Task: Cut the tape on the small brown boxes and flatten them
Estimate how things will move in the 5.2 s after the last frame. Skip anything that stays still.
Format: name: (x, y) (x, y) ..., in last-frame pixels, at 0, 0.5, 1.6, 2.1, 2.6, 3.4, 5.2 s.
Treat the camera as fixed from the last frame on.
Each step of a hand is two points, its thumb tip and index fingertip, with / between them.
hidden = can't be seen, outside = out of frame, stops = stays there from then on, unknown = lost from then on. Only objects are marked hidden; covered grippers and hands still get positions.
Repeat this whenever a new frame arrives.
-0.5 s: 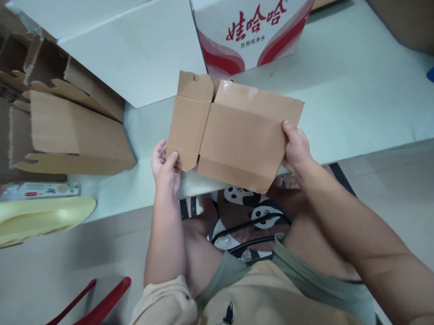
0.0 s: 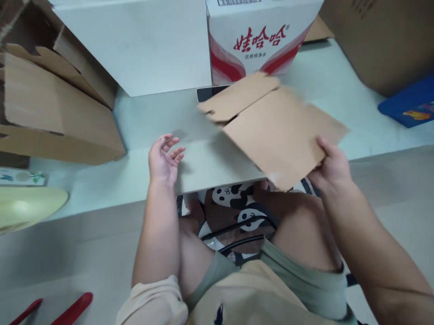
small brown cardboard box: (275, 129) (393, 5) (317, 33) stops
small brown cardboard box: (58, 116) (58, 116) (58, 116) (58, 115) (202, 140) (214, 149) (195, 137)
left hand: (163, 136)/(169, 137) (170, 135)/(178, 137) (91, 152)/(107, 162) (68, 173)/(84, 179) (88, 152)/(114, 149) (145, 135)/(156, 138) (144, 133)/(148, 133)
right hand: (316, 138)/(314, 144) (362, 53)/(354, 65) (155, 139)/(140, 127) (60, 127)/(53, 129) (243, 163)/(231, 160) (255, 162)/(277, 132) (235, 164)/(231, 139)

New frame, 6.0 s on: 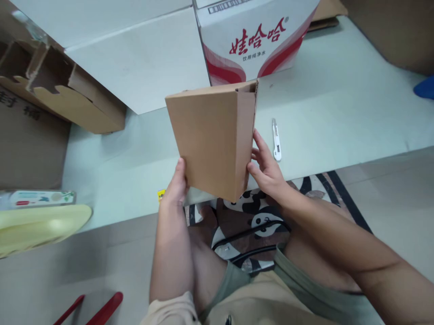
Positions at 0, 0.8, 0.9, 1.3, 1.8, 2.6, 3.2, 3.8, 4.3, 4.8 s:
small brown cardboard box: (214, 140) (217, 147) (207, 154) (202, 155) (206, 151) (209, 149) stops
white utility knife: (276, 140) (276, 140) (276, 140) (276, 140) (277, 138) (261, 186) (251, 199) (273, 206) (268, 204) (264, 202)
left hand: (179, 153)/(198, 157) (185, 158)/(176, 140) (183, 165)/(180, 142) (189, 165)/(198, 148) (196, 161)/(203, 142) (203, 165)/(209, 145) (203, 166)/(211, 145) (204, 165)/(208, 151) stops
right hand: (247, 166)/(251, 132) (245, 178)/(234, 150) (241, 183)/(229, 155) (261, 149)/(256, 137) (277, 150)/(274, 134) (274, 197)/(263, 192) (257, 200)/(246, 200) (266, 205)/(254, 205) unknown

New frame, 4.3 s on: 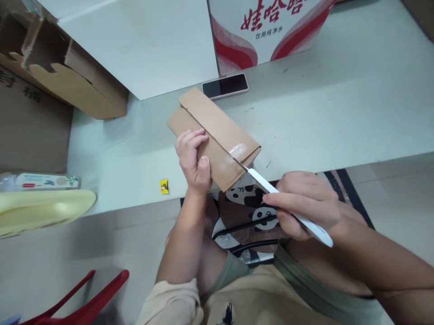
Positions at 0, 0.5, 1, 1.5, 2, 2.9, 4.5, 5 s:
small brown cardboard box: (214, 137) (214, 138) (213, 137) (216, 138) (207, 143) (217, 129) (219, 151) (207, 139)
white utility knife: (281, 202) (275, 199) (264, 194) (285, 210) (283, 130) (275, 121) stops
left hand: (205, 156)/(210, 140) (206, 156)/(211, 141) (208, 155)/(214, 142) (207, 156)/(213, 141) (193, 158)/(199, 145) (176, 147)/(178, 142) unknown

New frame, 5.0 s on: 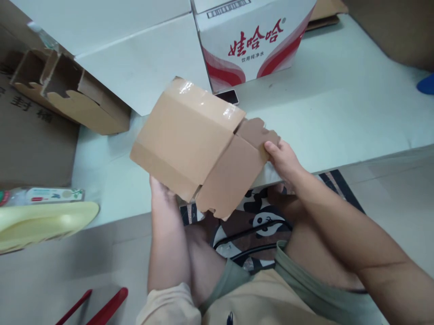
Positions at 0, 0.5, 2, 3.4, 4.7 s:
small brown cardboard box: (202, 149) (212, 147) (287, 28) (287, 28) hidden
small brown cardboard box: (88, 97) (88, 97) (88, 97) (239, 144) (197, 118)
right hand: (261, 142)/(259, 145) (260, 161)/(265, 161) (202, 143)/(200, 140) (248, 152)/(239, 134) (253, 166)/(237, 137)

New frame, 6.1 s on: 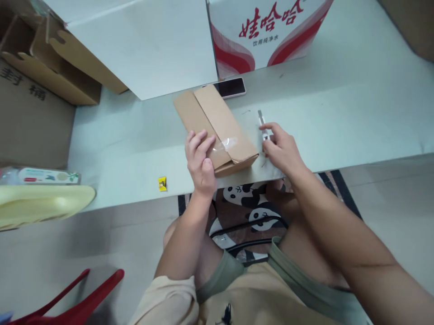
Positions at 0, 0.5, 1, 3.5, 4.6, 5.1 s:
small brown cardboard box: (216, 129) (211, 130) (215, 130) (199, 132) (225, 128) (229, 158)
white utility knife: (264, 132) (259, 174) (258, 186) (265, 136) hidden hidden
left hand: (206, 159)/(215, 138) (210, 163)/(217, 138) (208, 161)/(217, 139) (150, 158)/(167, 145) (178, 145)/(180, 144) unknown
right hand: (265, 141)/(259, 128) (256, 177)/(244, 172) (249, 178)/(238, 185) (257, 150)/(257, 146) (275, 128)/(273, 144) (300, 125)/(298, 147)

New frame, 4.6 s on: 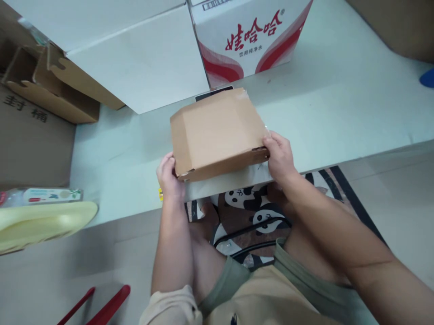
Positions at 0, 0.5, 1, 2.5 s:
small brown cardboard box: (218, 135) (224, 164) (205, 133) outside
right hand: (264, 133)/(265, 147) (287, 128)/(289, 148) (270, 124)/(264, 121) (388, 53)/(390, 58)

